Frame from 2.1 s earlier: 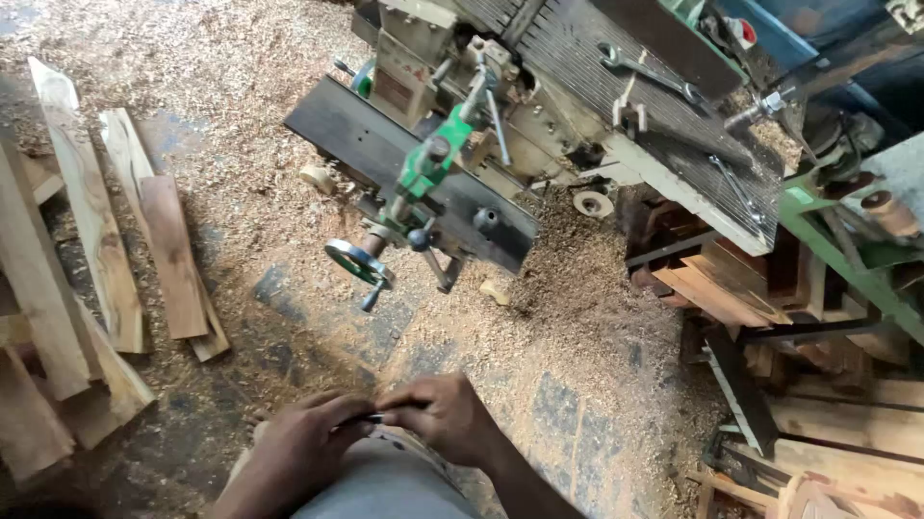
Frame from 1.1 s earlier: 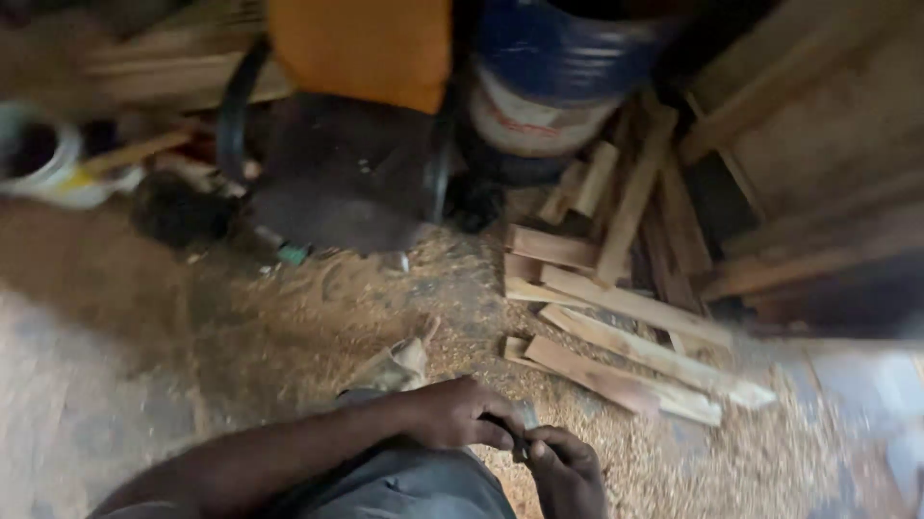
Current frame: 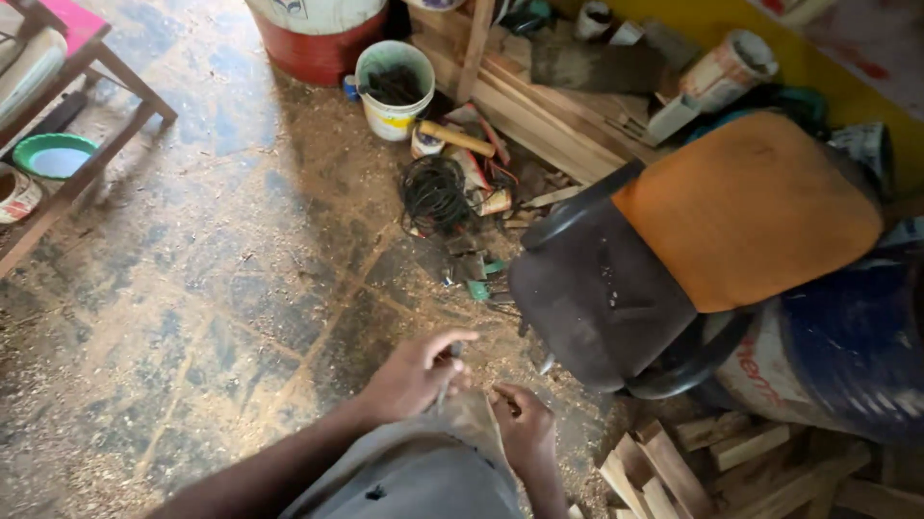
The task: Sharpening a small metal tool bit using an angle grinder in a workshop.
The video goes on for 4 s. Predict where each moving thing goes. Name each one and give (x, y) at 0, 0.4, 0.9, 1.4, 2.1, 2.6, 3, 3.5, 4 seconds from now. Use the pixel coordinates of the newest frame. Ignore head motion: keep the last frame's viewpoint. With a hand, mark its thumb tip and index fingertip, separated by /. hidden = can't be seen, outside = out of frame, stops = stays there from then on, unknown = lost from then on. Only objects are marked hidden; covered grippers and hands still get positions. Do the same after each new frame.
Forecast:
angle grinder with yellow disc and orange cord: hidden hidden hidden hidden hidden (313, 20) outside outside outside
left hand: (459, 365)/(473, 340) (372, 282)/(373, 268) unknown
right hand: (501, 398)/(502, 388) (479, 322)/(480, 320) (488, 204)/(493, 201) (490, 194)/(501, 181) unknown

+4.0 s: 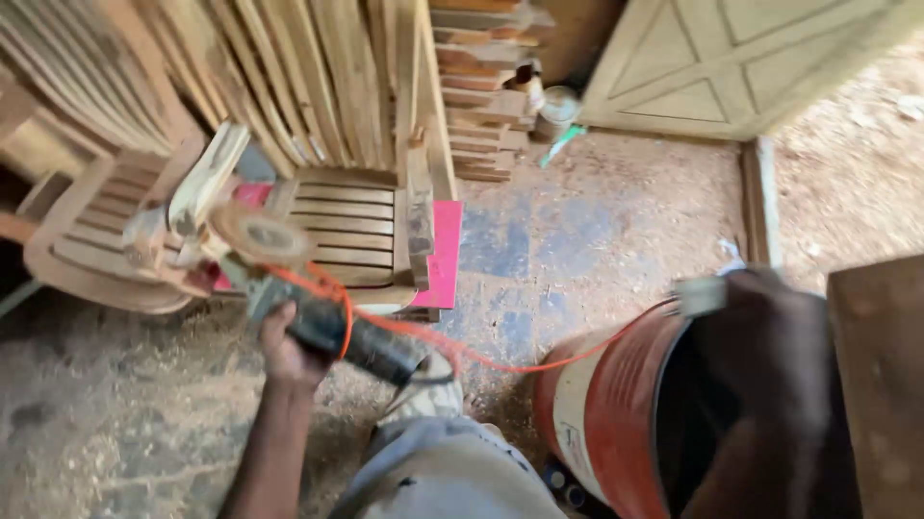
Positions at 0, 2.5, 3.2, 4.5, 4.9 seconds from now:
angle grinder with yellow disc and orange cord: (310, 310) hidden outside outside outside
right hand: (694, 316)/(679, 282) outside outside outside outside

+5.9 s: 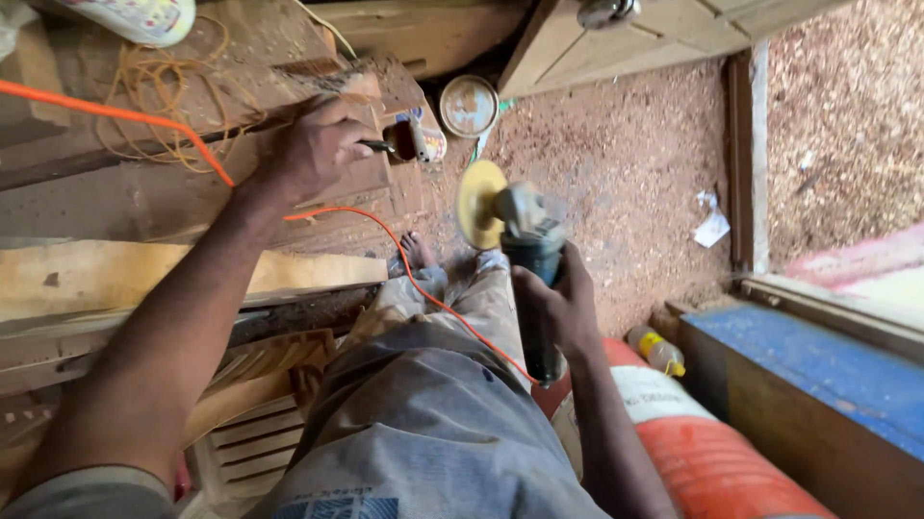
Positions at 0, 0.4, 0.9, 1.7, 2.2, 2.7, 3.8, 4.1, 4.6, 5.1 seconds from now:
angle grinder with yellow disc and orange cord: (528, 259) (480, 240) (466, 231) (473, 233) (467, 224) (465, 223) (466, 223) (476, 229) (469, 224) (463, 222)
right hand: (519, 271)/(539, 240) (460, 266)/(501, 222) (446, 259)/(482, 214) (455, 259)/(486, 217) (448, 253)/(480, 211) (447, 251)/(480, 205) (446, 251)/(478, 208) (454, 255)/(487, 211) (450, 250)/(483, 214) (445, 252)/(481, 207)

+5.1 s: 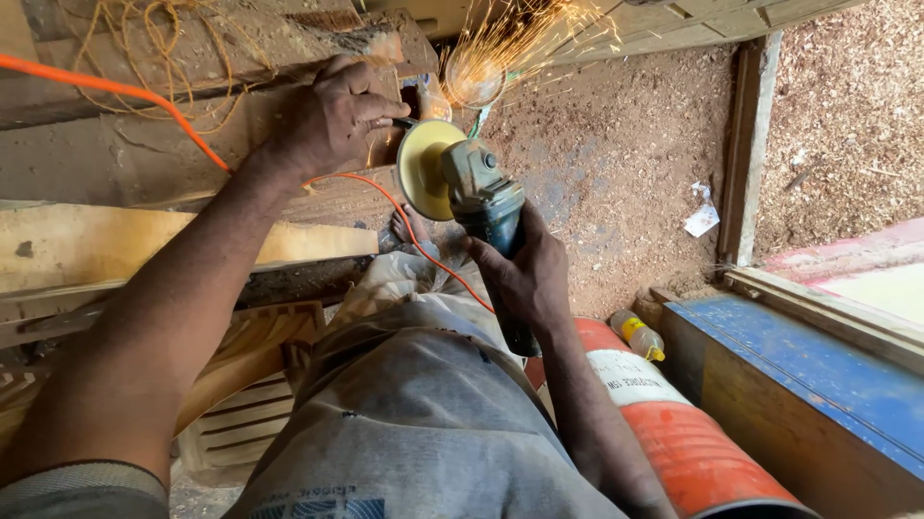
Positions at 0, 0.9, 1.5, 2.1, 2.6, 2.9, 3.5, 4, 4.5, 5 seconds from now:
angle grinder with yellow disc and orange cord: (488, 213) (500, 219) (498, 216) (497, 215) (520, 232) (540, 250) (525, 246) (491, 225) (485, 218) (482, 220)
right hand: (468, 244)/(507, 197) (478, 247)/(510, 208) (476, 243)/(507, 204) (476, 242)/(511, 204) (501, 255)/(529, 224) (523, 269)/(549, 245) (507, 272)/(538, 233) (471, 256)/(502, 212) (466, 250)/(499, 205) (460, 250)/(494, 207)

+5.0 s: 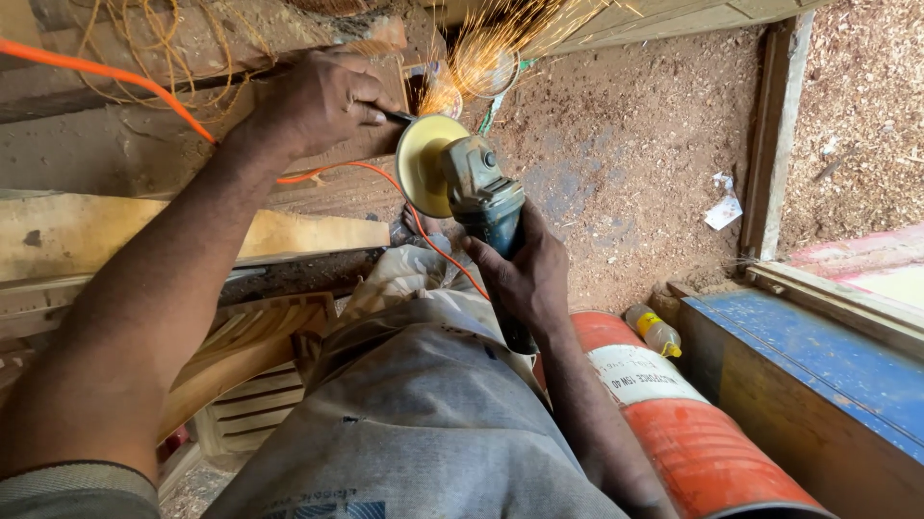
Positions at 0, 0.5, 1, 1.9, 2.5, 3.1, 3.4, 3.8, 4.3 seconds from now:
angle grinder with yellow disc and orange cord: (487, 211) (486, 211) (491, 213) (487, 212) (487, 211) (486, 210) (527, 231) (536, 207) (493, 174)
left hand: (376, 118)/(389, 107) (382, 125)/(392, 108) (382, 124)/(393, 109) (373, 118)/(393, 107) (382, 122)/(392, 107) (378, 116)/(394, 107) (379, 127)/(385, 110) (363, 122)/(375, 117) (368, 110)/(375, 119)
right hand: (464, 241)/(500, 197) (463, 241)/(500, 197) (467, 244)/(503, 200) (468, 244)/(505, 202) (466, 242)/(499, 201) (469, 243)/(501, 205) (508, 257)/(541, 218) (510, 235)/(560, 199) (463, 207)/(536, 169)

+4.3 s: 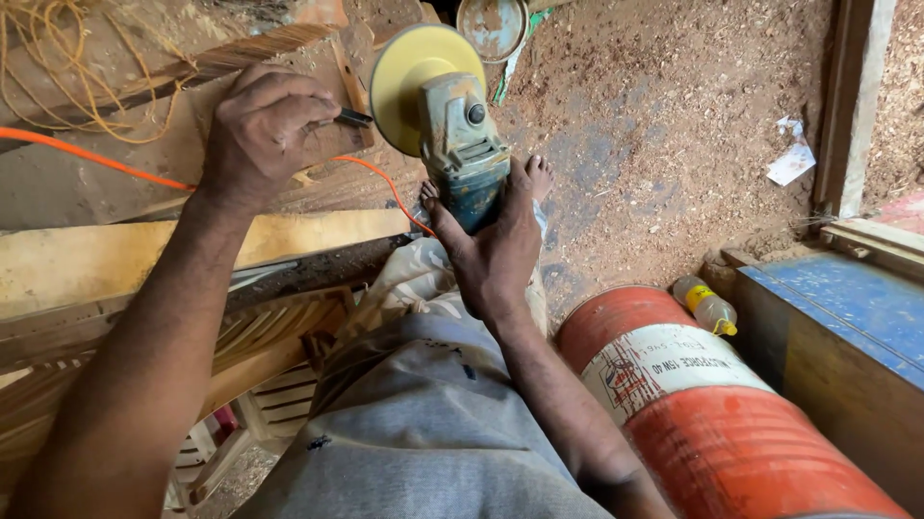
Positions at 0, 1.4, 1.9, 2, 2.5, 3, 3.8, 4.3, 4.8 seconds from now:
angle grinder with yellow disc and orange cord: (465, 166) (465, 152) (453, 151) (457, 149) (453, 149) (453, 150) (460, 151) (456, 156) (454, 157)
right hand: (433, 207)/(516, 154) (431, 196)/(506, 145) (422, 195)/(497, 138) (423, 193)/(497, 136) (424, 194)/(496, 133) (420, 194)/(494, 135) (429, 195)/(500, 137) (422, 200)/(495, 144) (423, 201)/(494, 145)

